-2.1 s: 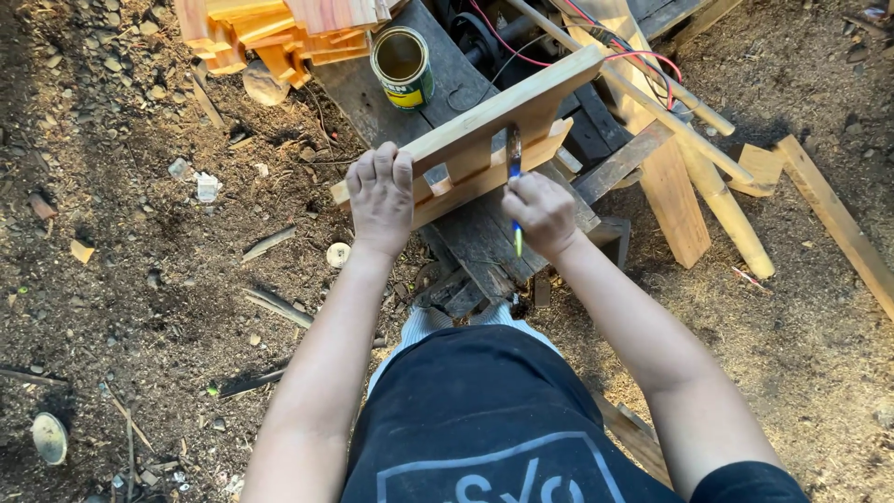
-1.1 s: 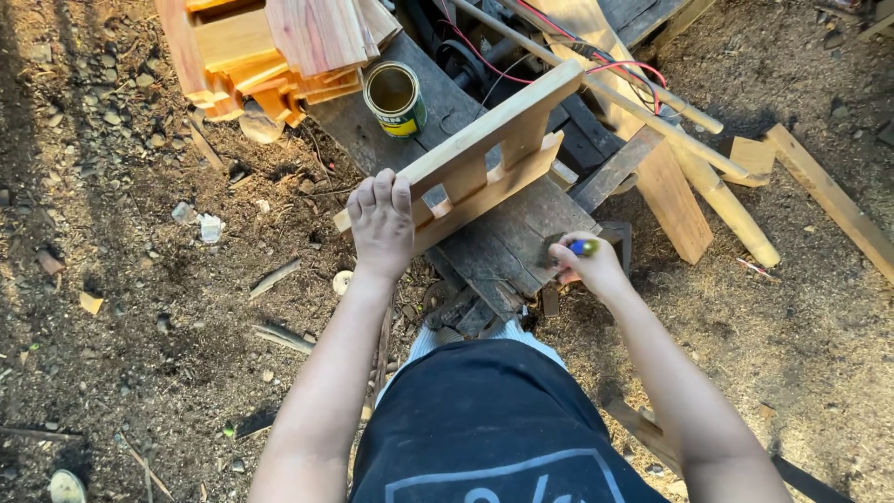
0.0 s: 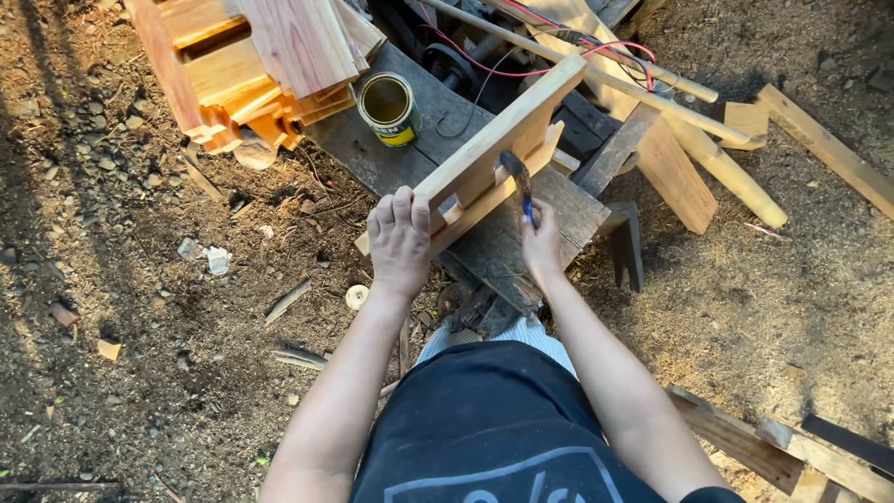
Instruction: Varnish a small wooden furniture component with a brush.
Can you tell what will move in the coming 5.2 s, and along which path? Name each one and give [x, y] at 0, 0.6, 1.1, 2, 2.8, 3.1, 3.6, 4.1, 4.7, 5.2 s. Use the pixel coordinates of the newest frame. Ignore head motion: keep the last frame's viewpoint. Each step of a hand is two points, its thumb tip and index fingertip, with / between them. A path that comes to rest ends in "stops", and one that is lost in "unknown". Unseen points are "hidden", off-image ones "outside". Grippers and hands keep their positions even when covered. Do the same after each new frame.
blue-handled paintbrush: [525, 197] [512, 189] [506, 193] [535, 212] [527, 181] [520, 183] [532, 177] [509, 192] [509, 195] [503, 200]
left hand: [417, 221]/[421, 192] [417, 219]/[419, 193] [419, 221]/[421, 191] [418, 215]/[424, 192] [418, 232]/[418, 207] [409, 237]/[408, 216] [432, 221]/[413, 213] [407, 174]/[372, 169] [402, 186]/[361, 153] [400, 186]/[369, 144]
right hand: [522, 219]/[529, 204] [505, 209]/[510, 198] [498, 210]/[505, 205] [538, 229]/[542, 217] [536, 190]/[528, 173] [536, 193]/[525, 177] [544, 183]/[533, 167] [529, 190]/[520, 212] [522, 189]/[513, 208] [509, 206]/[507, 230]

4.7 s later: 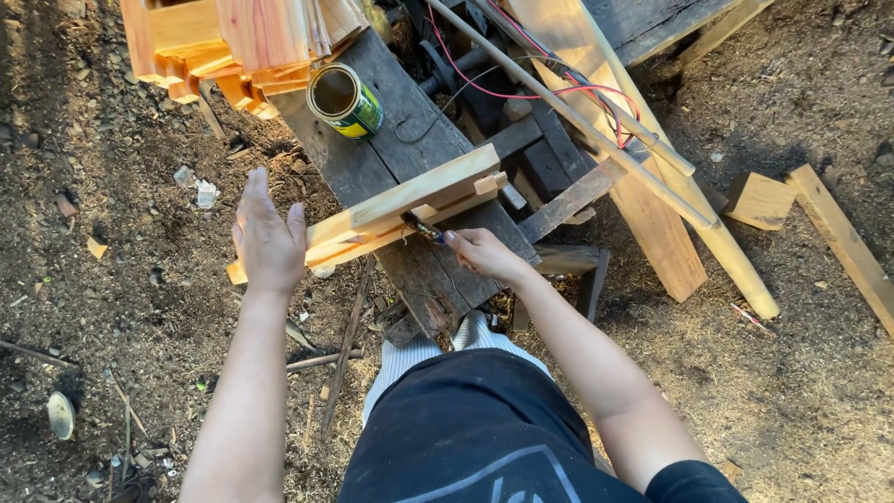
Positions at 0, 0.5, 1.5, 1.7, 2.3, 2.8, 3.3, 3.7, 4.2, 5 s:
blue-handled paintbrush: [436, 236] [423, 240] [432, 260] [429, 269] [451, 253] [462, 280] [435, 243] [440, 251] [451, 255] [449, 257]
left hand: [301, 208]/[259, 171] [304, 206]/[275, 161] [303, 208]/[264, 163] [302, 209]/[264, 164] [302, 212]/[261, 167] [302, 210]/[260, 163] [297, 215]/[264, 167] [297, 217]/[263, 168] [297, 213]/[263, 164] [294, 199]/[259, 148]
right hand: [445, 236]/[443, 247] [424, 249]/[419, 271] [437, 264]/[426, 283] [436, 272]/[425, 286] [450, 262]/[445, 263] [469, 294]/[465, 288] [443, 258]/[443, 238] [452, 258]/[459, 254] [458, 260]/[464, 253] [459, 277]/[457, 256]

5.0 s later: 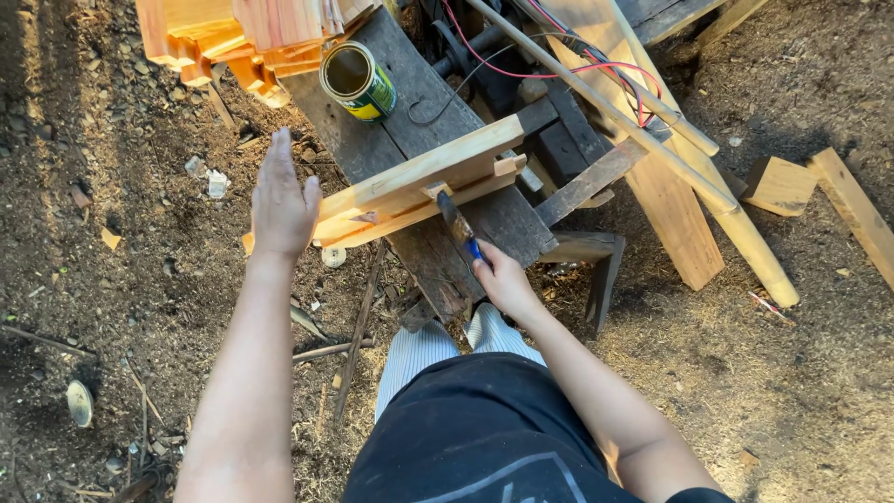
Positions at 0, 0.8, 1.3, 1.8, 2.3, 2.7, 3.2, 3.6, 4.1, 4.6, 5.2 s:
slatted wooden furniture panel: [398, 197] [397, 196] [397, 197] [396, 198] [398, 195] [399, 198] [403, 199] [403, 201] [406, 208] [408, 249] [416, 264]
blue-handled paintbrush: [468, 240] [455, 267] [381, 248] [395, 247] [383, 244] [380, 247] [395, 246] [406, 254] [502, 294] [673, 283] [401, 219]
left hand: [314, 180]/[282, 127] [313, 177]/[277, 130] [315, 179]/[276, 132] [313, 181]/[279, 132] [316, 179]/[281, 131] [318, 181]/[281, 133] [323, 184]/[288, 136] [332, 180]/[300, 134] [329, 218]/[291, 167] [311, 280]/[307, 256] [305, 312]/[290, 295]
right hand: [478, 260]/[476, 239] [465, 283]/[462, 274] [397, 265]/[389, 241] [412, 262]/[407, 242] [401, 260]/[392, 238] [396, 263]/[391, 244] [413, 257]/[412, 241] [419, 272]/[420, 255] [497, 312]/[496, 308] [659, 304]/[668, 287] [430, 214]/[422, 198]

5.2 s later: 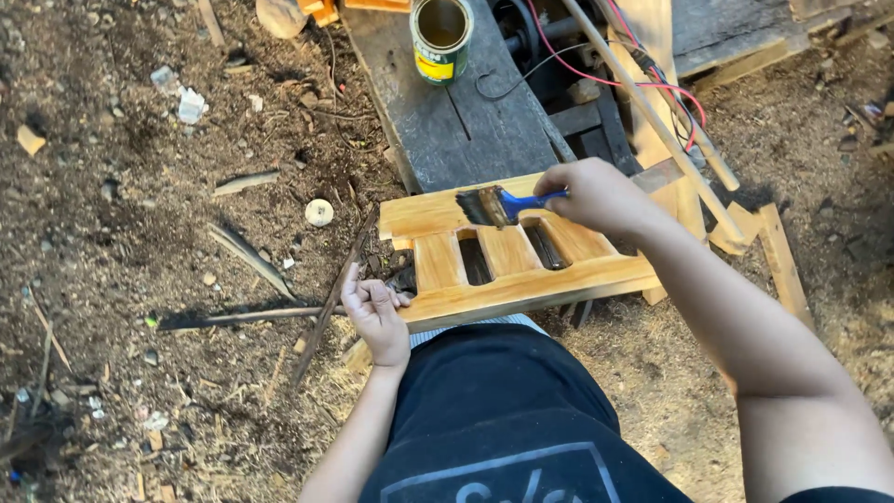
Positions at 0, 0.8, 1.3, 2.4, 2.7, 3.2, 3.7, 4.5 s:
blue-handled paintbrush: [513, 205] [533, 195] [518, 203] [496, 200] [461, 198] [452, 198] [452, 203] [449, 180]
left hand: [380, 284]/[357, 263] [365, 300]/[353, 293] [366, 307]/[362, 295] [352, 308]/[363, 293] [351, 309]/[358, 293] [345, 301]/[353, 286] [337, 296]/[347, 281] [332, 297]/[339, 282]
right hand: [550, 207]/[540, 189] [542, 147]/[551, 149] [510, 197]/[509, 183] [488, 198]/[491, 184] [456, 183]/[460, 171] [449, 196]/[453, 185] [455, 186]/[464, 175] [445, 177]/[452, 171]

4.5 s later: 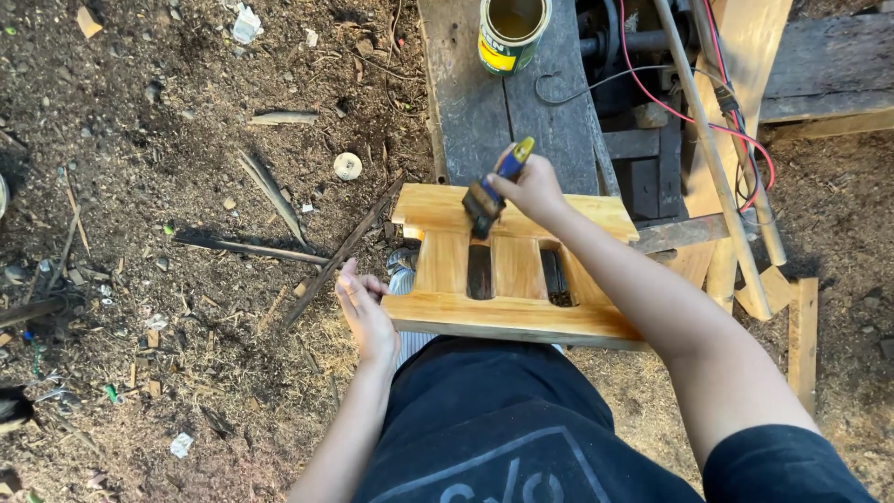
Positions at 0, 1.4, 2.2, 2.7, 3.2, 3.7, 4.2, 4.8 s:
blue-handled paintbrush: [493, 189] [565, 218] [583, 189] [586, 205] [594, 237] [602, 215] [564, 215] [576, 200]
left hand: [343, 276]/[354, 259] [350, 260]/[356, 241] [352, 262]/[359, 243] [353, 254]/[360, 237] [360, 253]/[366, 237] [364, 255]/[369, 239] [362, 252]/[368, 236] [362, 259]/[366, 244]
right hand: [489, 185]/[499, 180] [559, 192]/[580, 190] [570, 181]/[580, 173] [574, 197]/[591, 191] [586, 218]/[602, 211] [597, 191]/[616, 194] [564, 188]/[583, 191] [584, 173]/[601, 178]

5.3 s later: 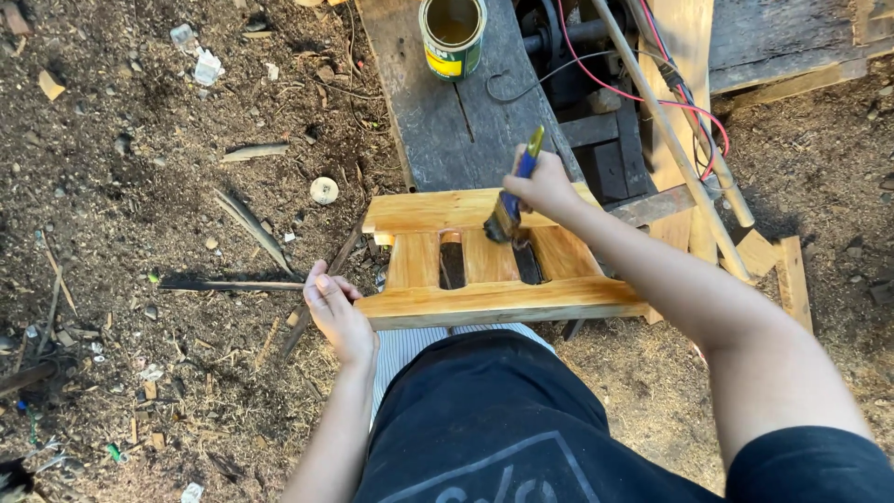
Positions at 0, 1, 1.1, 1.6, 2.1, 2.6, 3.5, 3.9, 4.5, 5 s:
slatted wooden furniture panel: [490, 258] [479, 261] [479, 261] [493, 246] [506, 198] [507, 193] [552, 229] [536, 230] [519, 210] [440, 204]
blue-handled paintbrush: [511, 204] [440, 198] [441, 203] [484, 132] [528, 261] [492, 240] [835, 205] [798, 137] outside [458, 13]
left hand: [321, 277]/[325, 262] [316, 281]/[321, 261] [316, 280]/[321, 260] [342, 240]/[337, 220] [359, 140]/[359, 124] [359, 134]/[364, 123] [385, 223]/[406, 218] [373, 249]/[385, 243] [417, 220]/[407, 242] [334, 177]/[333, 196]
right hand: [505, 182]/[522, 179] [434, 165]/[449, 164] [429, 185]/[446, 184] [488, 118]/[515, 117] [530, 261]/[540, 262] [492, 239]/[498, 243] [840, 206]/[856, 218] [838, 132]/[845, 135] outside [451, 12]/[457, 2]

